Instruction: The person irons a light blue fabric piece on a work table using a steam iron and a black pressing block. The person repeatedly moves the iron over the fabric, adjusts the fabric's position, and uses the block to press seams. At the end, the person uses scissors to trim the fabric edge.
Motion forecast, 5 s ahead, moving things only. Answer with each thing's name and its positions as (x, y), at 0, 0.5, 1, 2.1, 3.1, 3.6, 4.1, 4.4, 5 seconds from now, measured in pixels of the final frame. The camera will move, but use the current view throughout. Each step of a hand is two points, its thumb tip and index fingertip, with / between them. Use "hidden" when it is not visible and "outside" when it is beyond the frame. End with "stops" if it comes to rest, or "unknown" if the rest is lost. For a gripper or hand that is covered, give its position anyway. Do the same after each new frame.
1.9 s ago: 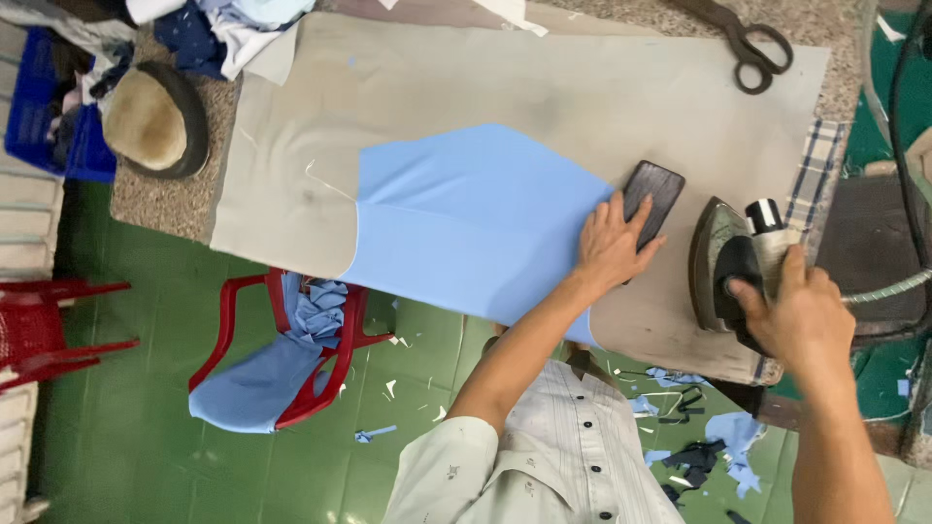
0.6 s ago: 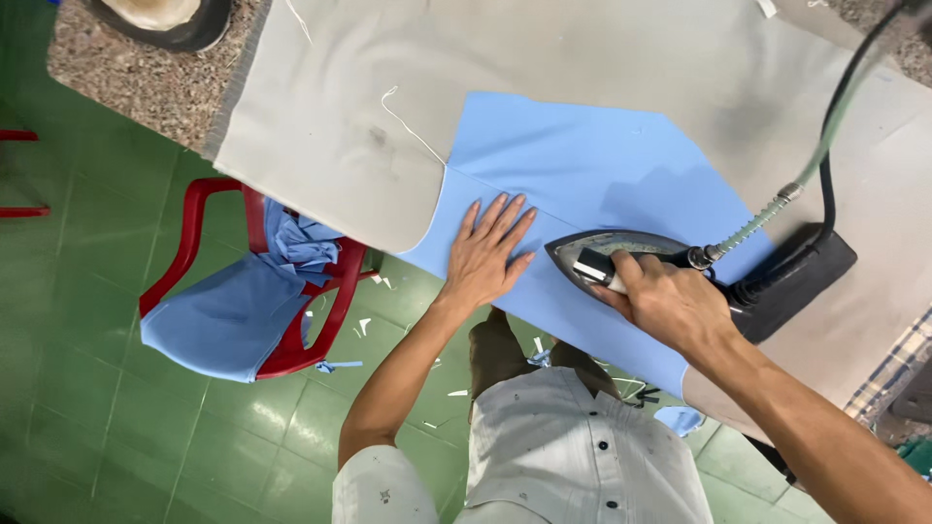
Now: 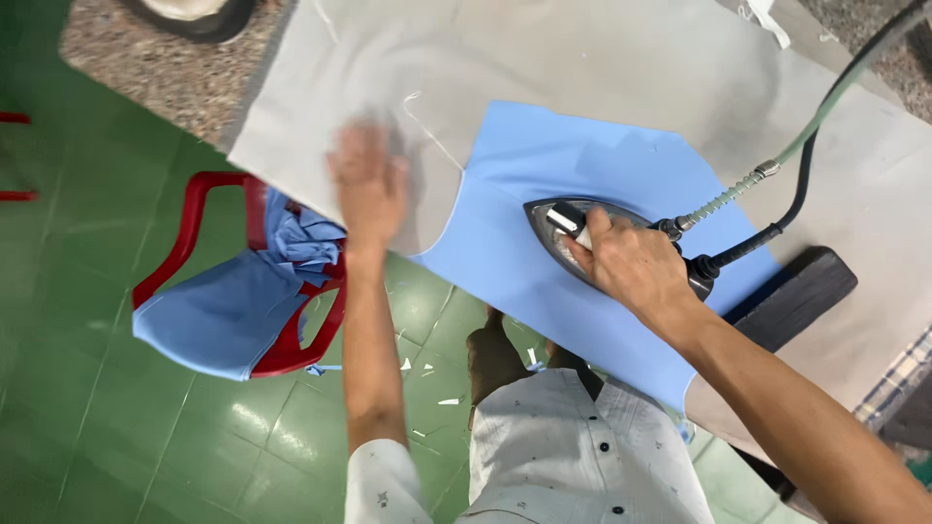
steam iron: (604, 247) (605, 263) (600, 252) (538, 211) (529, 212) (496, 182) (467, 161) (457, 155) (436, 146)
black pressing block: (788, 303) (788, 303) (788, 303) (788, 303) (638, 290) (610, 262) (593, 240) (588, 235) (589, 232)
left hand: (401, 160)/(378, 126) (503, 258)/(493, 227) (507, 246)/(499, 225) (508, 253)/(504, 248) (644, 291)/(670, 278) (608, 267)/(635, 252) (597, 249)/(622, 232) (602, 264)/(617, 223) (602, 257)/(620, 216)
right hand: (573, 247)/(602, 226) (614, 278)/(633, 243) (596, 274)/(606, 219) (508, 202)/(542, 179) (488, 209)/(524, 185) (457, 181)/(492, 153) (430, 161)/(462, 129) (418, 157)/(448, 118) (396, 146)/(420, 104)

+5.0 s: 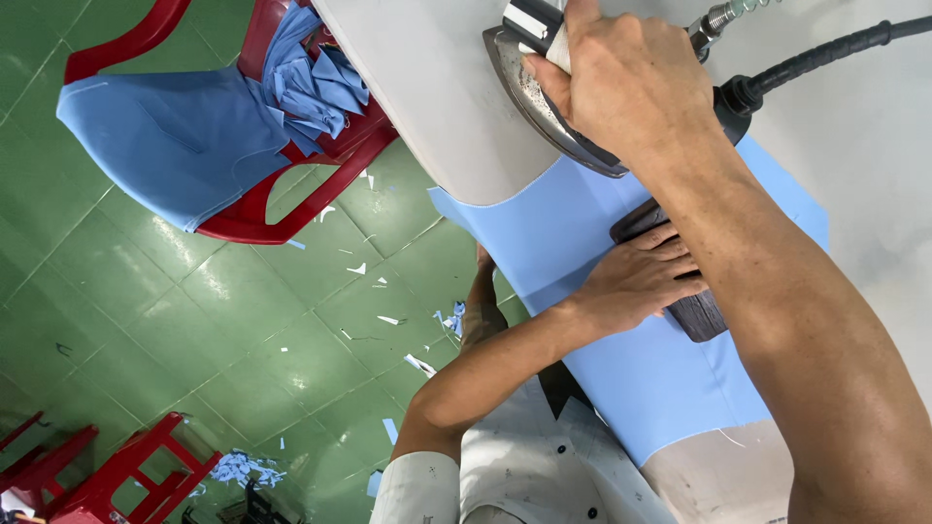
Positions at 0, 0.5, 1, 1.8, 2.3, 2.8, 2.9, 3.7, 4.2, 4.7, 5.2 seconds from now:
steam iron: (580, 87) (563, 58) (909, 247) outside (831, 493) (784, 493) (739, 458) (720, 365) (740, 361) (762, 383) (787, 392)
black pressing block: (674, 272) (674, 273) (676, 128) (751, 421) (712, 234) outside (681, 78) (694, 255) (718, 277) (764, 284) (814, 284)
left hand: (666, 301)/(723, 276) (670, 273)/(726, 280) (661, 175)/(703, 119) (695, 410)/(751, 415) (663, 236)/(715, 203) (639, 28)/outside (603, 112)/(686, 79) (612, 256)/(664, 265) (628, 272)/(683, 277) (691, 278)/(748, 275) (744, 283)/(800, 270)
right hand: (531, 58)/(593, 15) (510, 31)/outside (873, 245)/outside outside outside (806, 495)/(843, 510) (755, 465)/(792, 470) (719, 331)/(736, 350) (757, 325)/(756, 360) (794, 356)/(778, 378) (817, 369)/(802, 394)

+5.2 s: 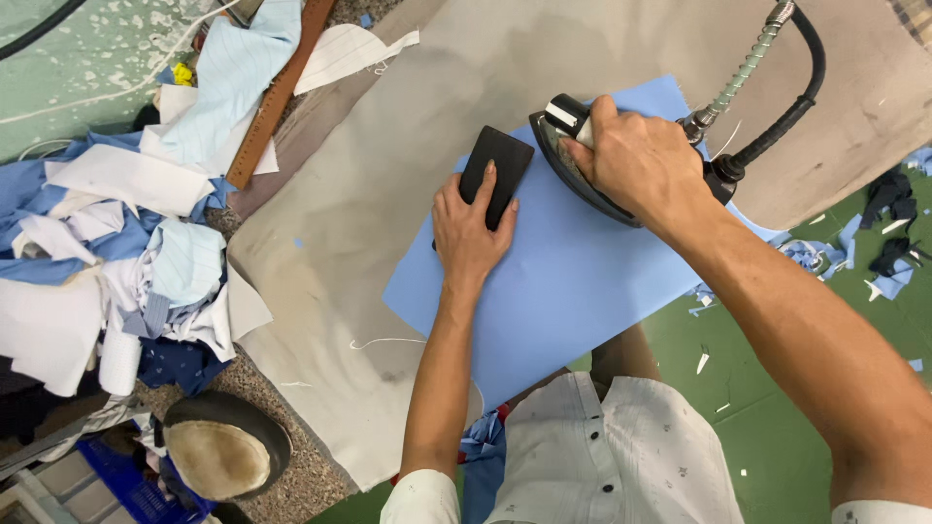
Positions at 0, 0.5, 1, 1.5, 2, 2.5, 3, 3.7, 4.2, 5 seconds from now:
steam iron: (604, 160) (775, 68) outside (823, 5) outside (534, 213) (416, 286) (364, 279) (489, 203) (697, 82)
black pressing block: (484, 192) (585, 196) (632, 87) (661, 197) (417, 449) (586, 343) (498, 264) (472, 276) (372, 328) (522, 188)
left hand: (514, 200)/(493, 167) (576, 221)/(580, 179) (612, 127)/(610, 75) (668, 188)/(659, 151) (423, 397)/(392, 411) (626, 290)/(613, 266) (559, 231)/(541, 211) (544, 236)/(518, 210) (448, 285)/(420, 260) (524, 220)/(508, 151)
right hand: (571, 149)/(611, 136) (732, 43)/(786, 27) outside outside outside (521, 231)/(518, 187) (423, 296)/(402, 294) (352, 280)/(345, 285) (467, 207)/(468, 165) (664, 79)/(692, 47)

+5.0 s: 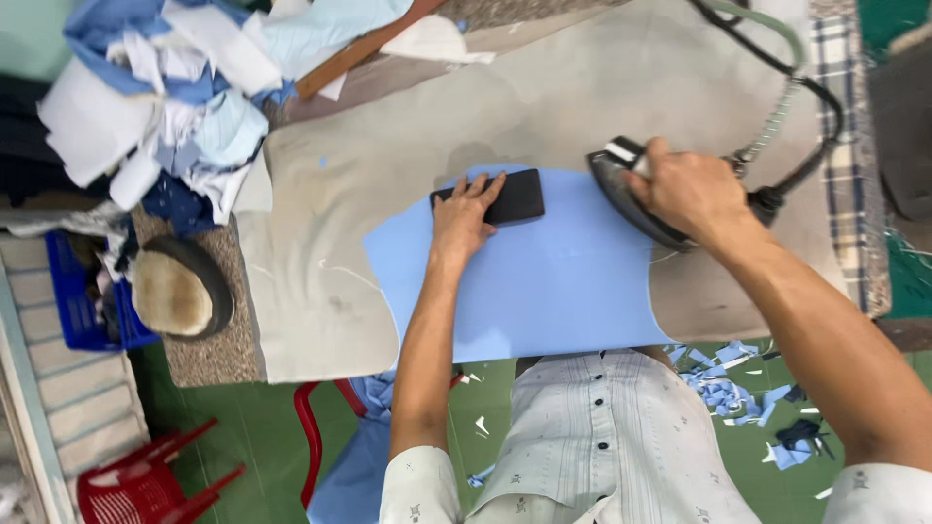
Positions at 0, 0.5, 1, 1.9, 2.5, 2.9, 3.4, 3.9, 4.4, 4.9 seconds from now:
steam iron: (652, 194) (782, 195) (791, 190) (434, 274) (480, 276) (479, 277) (485, 270) (523, 262) (538, 256) (545, 253)
black pressing block: (488, 201) (643, 209) (418, 272) (311, 304) (374, 345) (374, 345) (374, 345) (374, 345) (374, 345) hidden
left hand: (493, 233)/(506, 174) (640, 234)/(650, 178) (457, 271)/(436, 249) (361, 291)/(371, 257) (517, 313)/(476, 325) (675, 236)/(643, 229) (664, 250)/(615, 240) (690, 246)/(636, 235) (696, 245)/(642, 234) (700, 244)/(645, 234)
right hand: (629, 178)/(661, 167) (775, 152)/(826, 157) (795, 153)/(822, 128) (411, 294)/(426, 263) (450, 281)/(458, 259) (447, 283)/(429, 259) (449, 280)/(462, 254) (488, 273)/(500, 248) (501, 278)/(512, 244) (505, 269)/(522, 240)

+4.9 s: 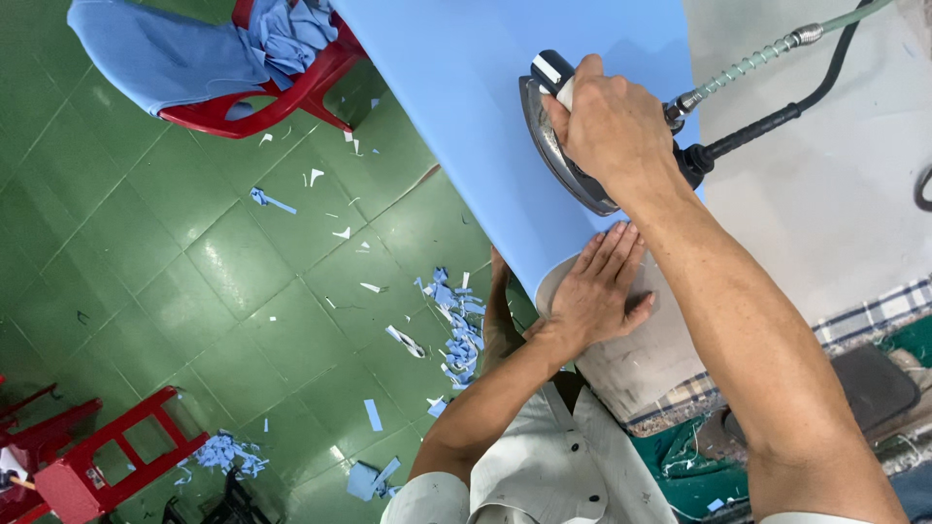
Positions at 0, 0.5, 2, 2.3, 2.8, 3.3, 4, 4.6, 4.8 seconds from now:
steam iron: (585, 137) (613, 184) (621, 183) (633, 205) (652, 234) (658, 263) (722, 337) (733, 336) (731, 320)
black pressing block: hidden hidden outside (543, 40) (563, 52) (589, 77) (677, 209) (675, 212) (678, 218)
left hand: (652, 294)/(640, 238) (653, 323)/(651, 304) (495, 57)/(573, 33) (530, 84)/(598, 65) (517, 81)/(597, 69) (533, 123)/(611, 84) (595, 228)/(679, 206) (593, 230)/(676, 209) (593, 232)/(672, 214)
right hand: (546, 95)/(592, 99) (581, 144)/(625, 151) (575, 171)/(632, 163) (607, 182)/(656, 194) (626, 209)/(669, 224) (636, 239)/(679, 261) (739, 310)/(763, 340) (749, 314)/(805, 323) (749, 294)/(779, 319)

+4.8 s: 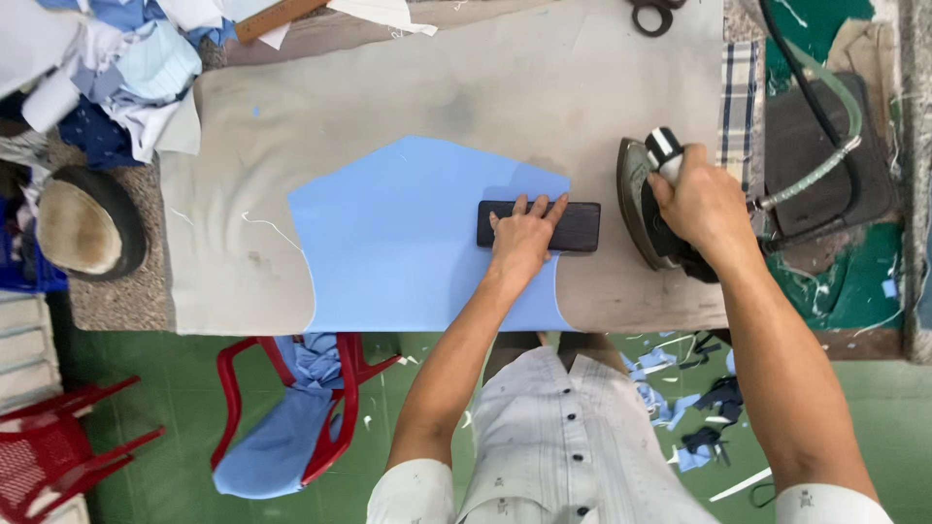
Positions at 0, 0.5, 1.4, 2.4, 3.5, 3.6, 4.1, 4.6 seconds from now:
steam iron: (667, 204) (651, 222) (651, 228) (653, 227) (658, 225) (657, 226) (658, 229) (432, 222)
black pressing block: (539, 226) (539, 226) (517, 238) (517, 237) (521, 238) (525, 238) (476, 227) (365, 206)
left hand: (546, 258)/(565, 199) (547, 254)/(564, 209) (532, 267)/(542, 229) (534, 268)/(542, 229) (541, 263)/(545, 226) (547, 265)/(549, 226) (496, 249)/(495, 210) (377, 232)/(383, 201)
right hand: (650, 184)/(686, 169) (648, 194)/(682, 194) (649, 195)/(681, 196) (647, 194)/(684, 196) (630, 275)/(679, 235) (640, 272)/(678, 237) (664, 198)/(681, 190) (405, 202)/(434, 192)

